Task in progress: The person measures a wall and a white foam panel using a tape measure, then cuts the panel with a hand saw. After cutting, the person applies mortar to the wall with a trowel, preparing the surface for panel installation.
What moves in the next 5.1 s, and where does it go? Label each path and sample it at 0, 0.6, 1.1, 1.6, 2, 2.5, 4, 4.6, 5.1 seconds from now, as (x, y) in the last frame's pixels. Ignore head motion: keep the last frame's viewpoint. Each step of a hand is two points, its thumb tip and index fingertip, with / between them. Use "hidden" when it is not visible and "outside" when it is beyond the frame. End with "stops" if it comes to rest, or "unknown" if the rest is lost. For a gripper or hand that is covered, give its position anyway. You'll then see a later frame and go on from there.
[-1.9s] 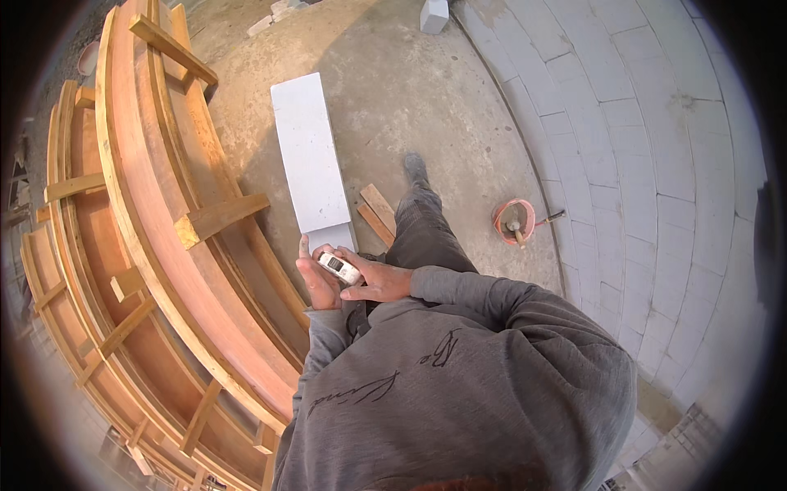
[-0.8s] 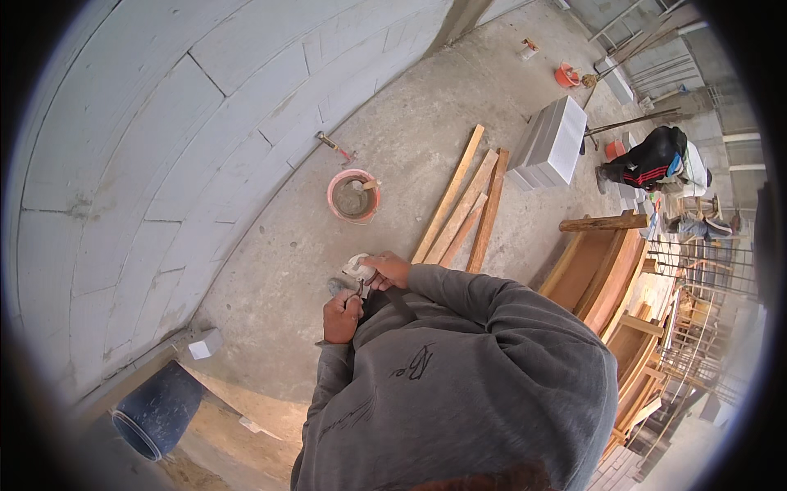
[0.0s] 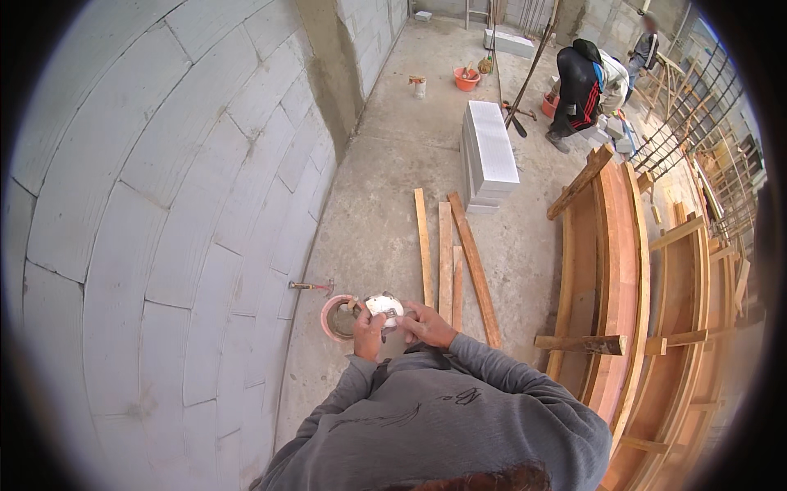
white tape measure: (384, 309) (322, 291) (379, 271) (416, 206) (447, 168) (434, 121) (469, 27) (505, 25) (525, 24)
left hand: (379, 315)/(385, 305) (316, 287)/(322, 279) (374, 270)/(375, 271) (411, 209)/(411, 212) (402, 160)/(402, 166) (377, 115)/(378, 121) (472, 24)/(474, 27) (506, 23)/(508, 26) (502, 37)/(500, 39)
right hand: (399, 320)/(396, 309) (444, 307)/(446, 306) (455, 331)/(462, 332) (421, 203)/(417, 207) (453, 167)/(448, 169) (438, 118)/(438, 122) (483, 29)/(488, 31) (535, 42)/(538, 46) (560, 51)/(563, 55)

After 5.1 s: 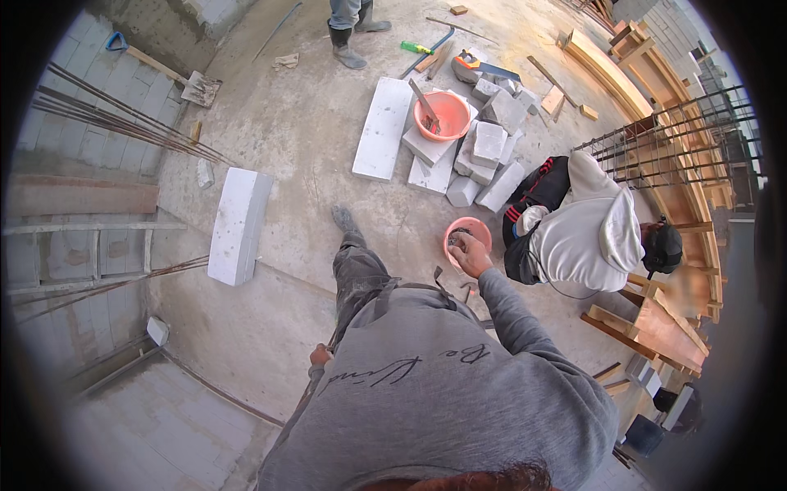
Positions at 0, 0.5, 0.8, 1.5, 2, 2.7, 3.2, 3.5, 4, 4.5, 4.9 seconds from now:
white tape measure: (295, 297) (226, 176) (250, 198) hidden hidden hidden hidden hidden hidden hidden (522, 393)
hand saw with orange handle: (484, 69) (484, 69) (484, 69) (485, 61) (476, 19) (375, 252) (375, 350) (397, 379) (464, 434) (506, 458) (519, 479)
left hand: (323, 341)/(324, 343) (225, 156)/(230, 164) (249, 185)/(251, 190) (249, 140)/(243, 149) (249, 122)/(247, 126) (300, 114)/(300, 113) (388, 184)/(385, 179) (411, 204)/(413, 195) (505, 292)/(499, 282) (497, 333)/(495, 320) (517, 402)/(522, 387)
right hand: (452, 248)/(456, 236) (441, 163)/(454, 158) (445, 102)/(456, 102) (464, 59)/(475, 60) (459, 34)/(468, 36) (319, 264)/(330, 276) (331, 344)/(332, 347) (355, 369)/(355, 371) (428, 432)/(424, 435) (477, 468)/(476, 469) (489, 490)/outside

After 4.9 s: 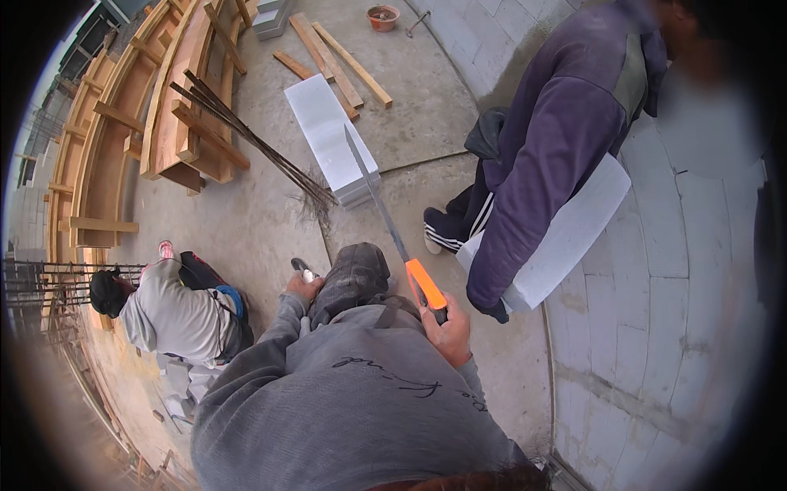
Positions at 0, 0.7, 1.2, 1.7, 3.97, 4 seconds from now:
white tape measure: (309, 276) (336, 142) (379, 92) (399, 42) outside outside
hand saw with orange handle: (393, 233) (460, 102) (473, 37) outside outside outside
left hand: (319, 280)/(305, 278) (349, 155)/(330, 157) (388, 106)/(370, 115) (407, 56)/(390, 66) outside outside
right hand: (424, 310)/(432, 294) (479, 152)/(487, 149) (506, 58)/(507, 56) (494, 9)/(495, 11) outside outside

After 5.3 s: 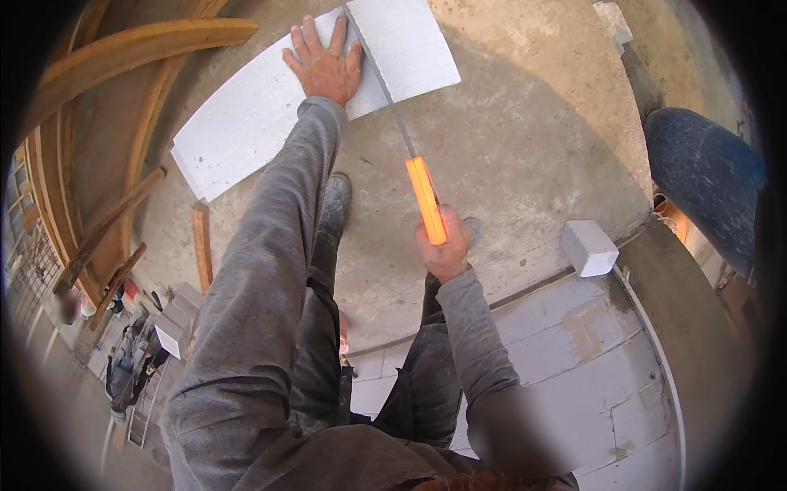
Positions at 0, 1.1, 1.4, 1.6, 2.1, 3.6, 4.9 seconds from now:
hand saw with orange handle: (401, 129) (402, 137) (399, 123) (405, 147) (392, 114) (384, 79) (406, 157)
left hand: (360, 46)/(343, 18) (356, 49)/(343, 21) (356, 50)/(344, 22) (352, 48)/(341, 20) (358, 48)/(345, 19) (350, 56)/(329, 24) (343, 55)/(321, 22)
right hand: (421, 224)/(430, 214) (429, 238)/(437, 232) (423, 221)/(429, 216) (433, 240)/(438, 238) (416, 222)/(426, 214) (408, 206)/(420, 198) (428, 253)/(437, 245)

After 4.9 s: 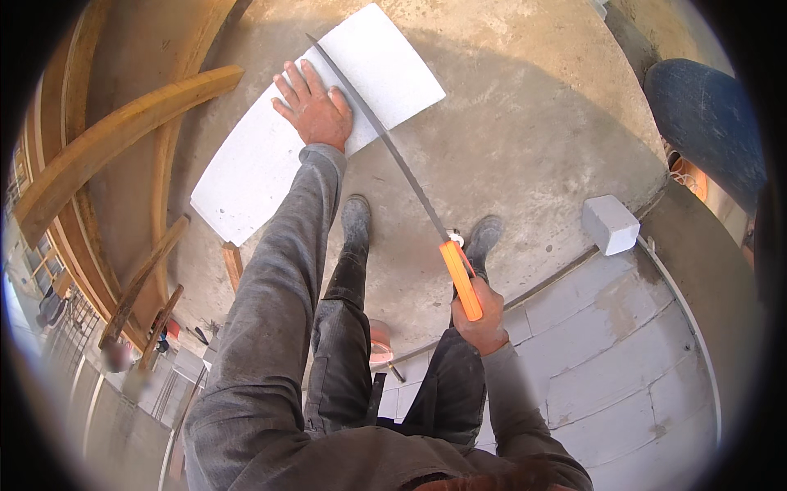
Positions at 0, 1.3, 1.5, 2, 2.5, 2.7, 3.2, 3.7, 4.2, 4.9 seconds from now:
hand saw with orange handle: (409, 182) (394, 139) (420, 176) (393, 125) (420, 179) (397, 126) (414, 170) (426, 183) (396, 131) (400, 135)
right hand: (444, 269)/(452, 261) (440, 242)/(448, 236) (453, 259)/(462, 255) (422, 223)/(434, 216) (446, 263)/(452, 254) (434, 225)/(441, 219) (450, 258)/(457, 252) (459, 262)/(465, 257) (430, 220)/(436, 215) (433, 225)/(438, 216)

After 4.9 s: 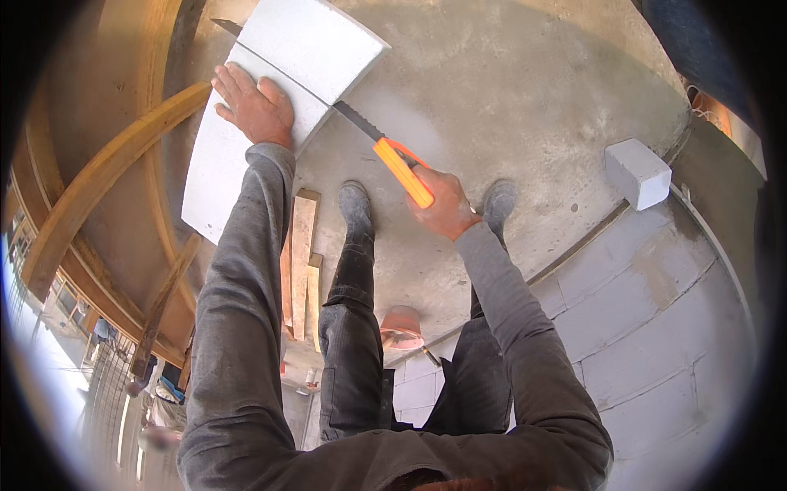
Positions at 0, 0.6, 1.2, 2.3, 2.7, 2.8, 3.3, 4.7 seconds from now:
hand saw with orange handle: (344, 110) (441, 149) (441, 115) (441, 115) (470, 98) (466, 100) (477, 166) (250, 201)
long white foam panel: (258, 120) (258, 120) (232, 171) (227, 179) (252, 141) (253, 140) (236, 145) (240, 136)
left hand: (261, 85)/(229, 69) (264, 84)/(229, 70) (224, 242)/(223, 250) (191, 238)/(154, 229) (252, 181)/(192, 147) (250, 182)/(190, 149) (219, 158)/(193, 137) (244, 116)/(225, 125)
right hand: (415, 201)/(418, 190) (505, 250)/(508, 244) (329, 96)/(346, 75) (322, 172)/(350, 136) (530, 169)/(542, 152) (533, 164)/(541, 149) (530, 257)/(534, 248) (383, 330)/(399, 323)

